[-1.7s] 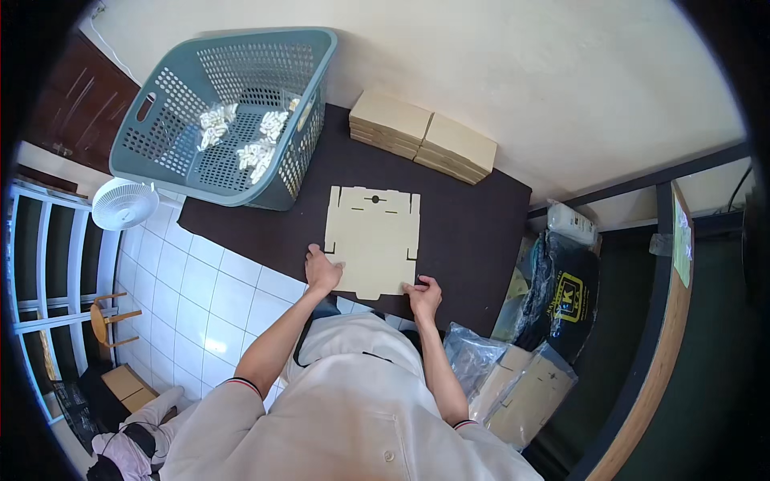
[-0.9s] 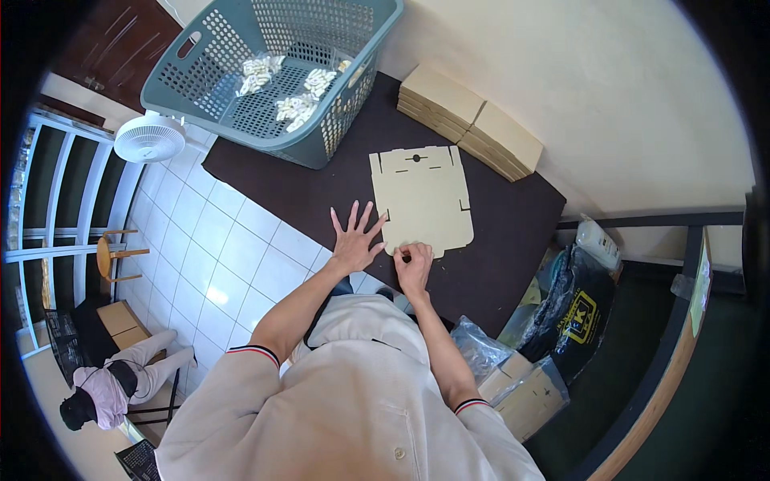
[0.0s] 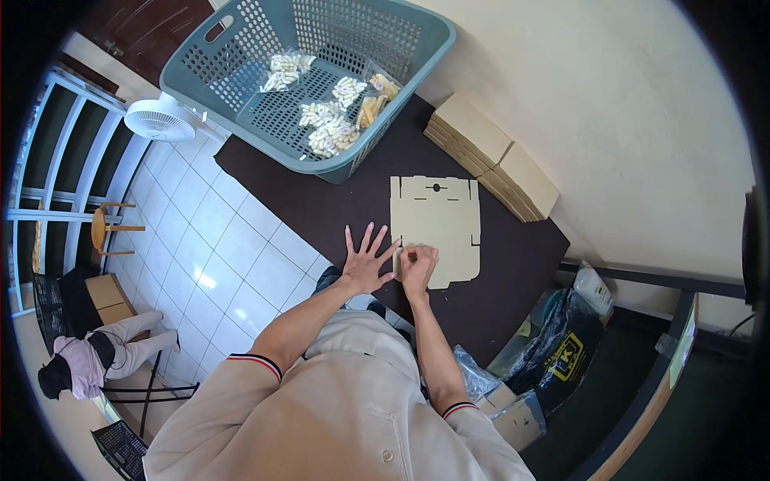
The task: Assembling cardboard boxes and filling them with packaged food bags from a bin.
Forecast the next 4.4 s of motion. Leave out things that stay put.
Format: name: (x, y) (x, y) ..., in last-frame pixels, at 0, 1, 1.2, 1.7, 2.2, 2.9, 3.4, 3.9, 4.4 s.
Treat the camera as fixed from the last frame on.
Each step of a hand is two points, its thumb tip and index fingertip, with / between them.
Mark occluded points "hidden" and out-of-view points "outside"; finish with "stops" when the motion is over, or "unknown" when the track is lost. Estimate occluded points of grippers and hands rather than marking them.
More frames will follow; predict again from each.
brown die-cut cardboard box: (437, 230) (434, 229) (429, 241) (426, 246) (431, 245) (439, 253) (445, 266) (449, 266) (452, 259)
right hand: (403, 250)/(408, 252) (460, 281)/(467, 279) (460, 284)/(462, 285) (462, 284)/(461, 287) (487, 263)/(487, 265) (459, 288)/(476, 285) (414, 313)/(423, 296) (425, 317)/(435, 305) (443, 300)/(453, 300)

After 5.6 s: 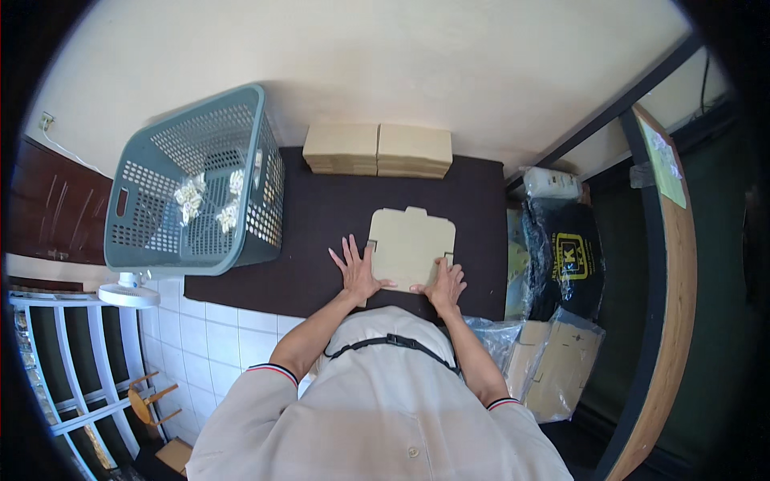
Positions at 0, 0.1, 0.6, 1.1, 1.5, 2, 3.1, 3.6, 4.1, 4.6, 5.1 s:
left hand: (394, 284)/(369, 242) (391, 286)/(375, 249) (375, 309)/(378, 299) (377, 295)/(375, 295) (384, 290)/(369, 287) (384, 294)/(378, 284) (384, 313)/(396, 294) (373, 278)/(358, 266) (382, 268)/(371, 264) (387, 273)/(382, 272) (376, 271)/(361, 253)
right hand: (412, 288)/(439, 261) (413, 288)/(430, 265) (420, 316)/(418, 308) (420, 300)/(427, 298) (419, 297)/(429, 296) (423, 299)/(435, 293) (415, 324)/(419, 296) (446, 290)/(454, 287) (440, 280)/(456, 276) (433, 282)/(436, 280) (448, 262)/(468, 249)

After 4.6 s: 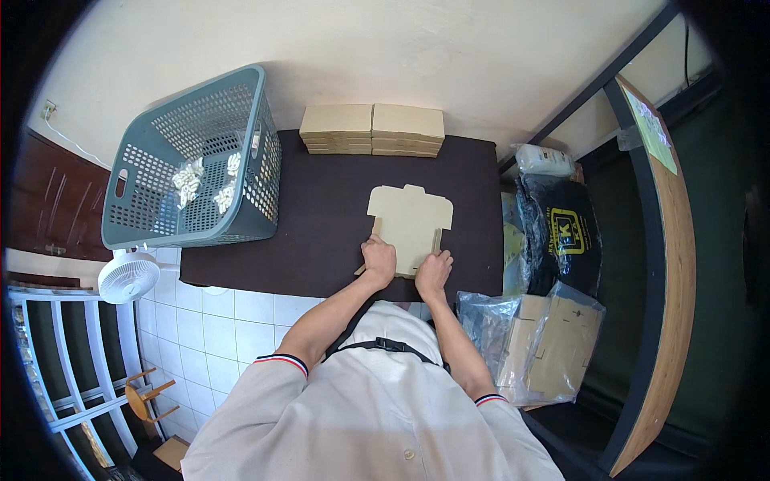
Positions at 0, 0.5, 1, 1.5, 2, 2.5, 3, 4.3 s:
brown die-cut cardboard box: (408, 231) (408, 233) (405, 235) (401, 245) (405, 232) (404, 231) (405, 247) (410, 235)
left hand: (382, 253)/(378, 253) (372, 250)/(357, 233) (412, 280)/(403, 243) (418, 280)/(401, 240) (416, 281)/(403, 239) (422, 264)/(404, 229) (426, 267)/(405, 235) (387, 208)/(378, 204)
right hand: (429, 261)/(432, 260) (444, 242)/(463, 228) (432, 222)/(444, 193) (435, 228)/(439, 222) (433, 207)/(437, 197) (422, 203)/(426, 190) (428, 231)/(428, 229) (433, 217)/(441, 212)

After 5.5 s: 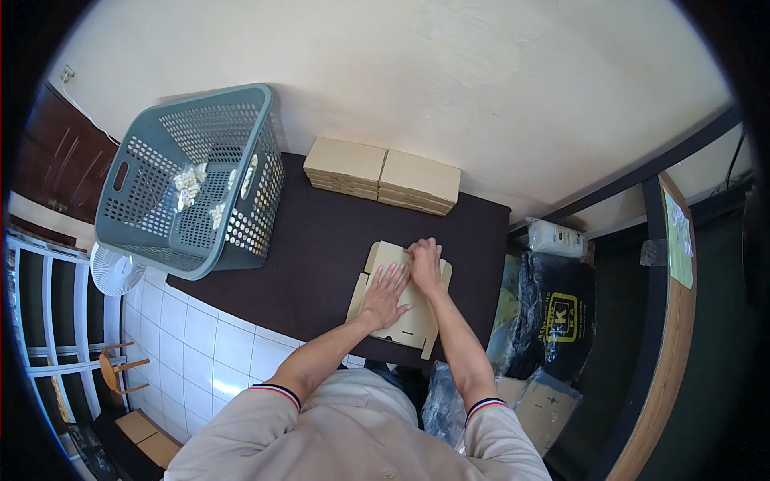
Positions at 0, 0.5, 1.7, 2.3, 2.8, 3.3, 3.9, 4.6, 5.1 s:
left hand: (411, 306)/(407, 273) (355, 292)/(348, 279) (339, 328)/(350, 311) (335, 345)/(348, 323) (333, 334)/(350, 320) (336, 342)/(349, 323) (332, 334)/(345, 322) (335, 334)/(347, 325) (342, 304)/(353, 297)
right hand: (410, 266)/(408, 249) (435, 307)/(452, 300) (431, 345)/(441, 317) (423, 364)/(425, 343) (426, 349)/(426, 342) (427, 340)/(427, 336) (423, 340)/(426, 336) (417, 338)/(420, 333) (415, 340)/(419, 329)

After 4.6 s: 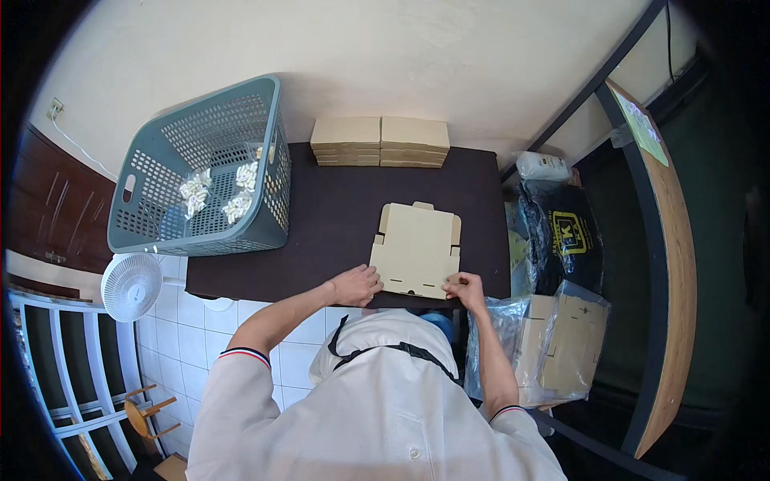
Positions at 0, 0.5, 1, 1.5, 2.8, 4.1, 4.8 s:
left hand: (368, 299)/(377, 287) (369, 267)/(377, 257) (375, 251)/(373, 251) (376, 273)/(378, 268) (382, 291)/(378, 281) (382, 280)/(377, 273) (381, 278)/(381, 260)

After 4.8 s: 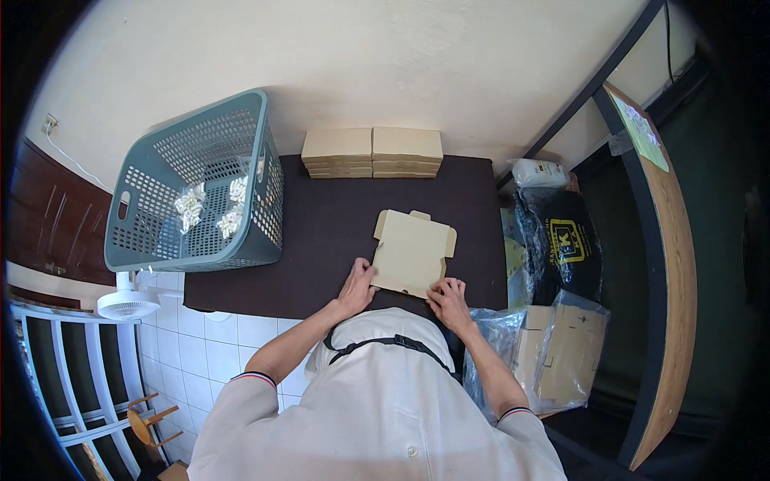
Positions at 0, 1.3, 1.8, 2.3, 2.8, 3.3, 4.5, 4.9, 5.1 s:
brown die-cut cardboard box: (411, 254) (416, 258) (415, 257) (432, 227) (450, 208) (460, 208) (461, 218) (443, 297) (436, 277)
left hand: (377, 291)/(377, 272) (382, 292)/(389, 291) (382, 291)/(390, 283) (388, 266)/(363, 220) (398, 256)/(360, 182) (396, 261)/(356, 178) (401, 255)/(396, 220) (396, 246)/(420, 231) (393, 221)/(409, 221)
right hand: (431, 302)/(430, 293) (418, 300)/(410, 281) (414, 303)/(411, 293) (403, 282)/(404, 278) (413, 280)/(414, 269) (416, 287)/(417, 273) (409, 278)/(409, 257) (431, 233)/(414, 215) (433, 210)/(425, 200)

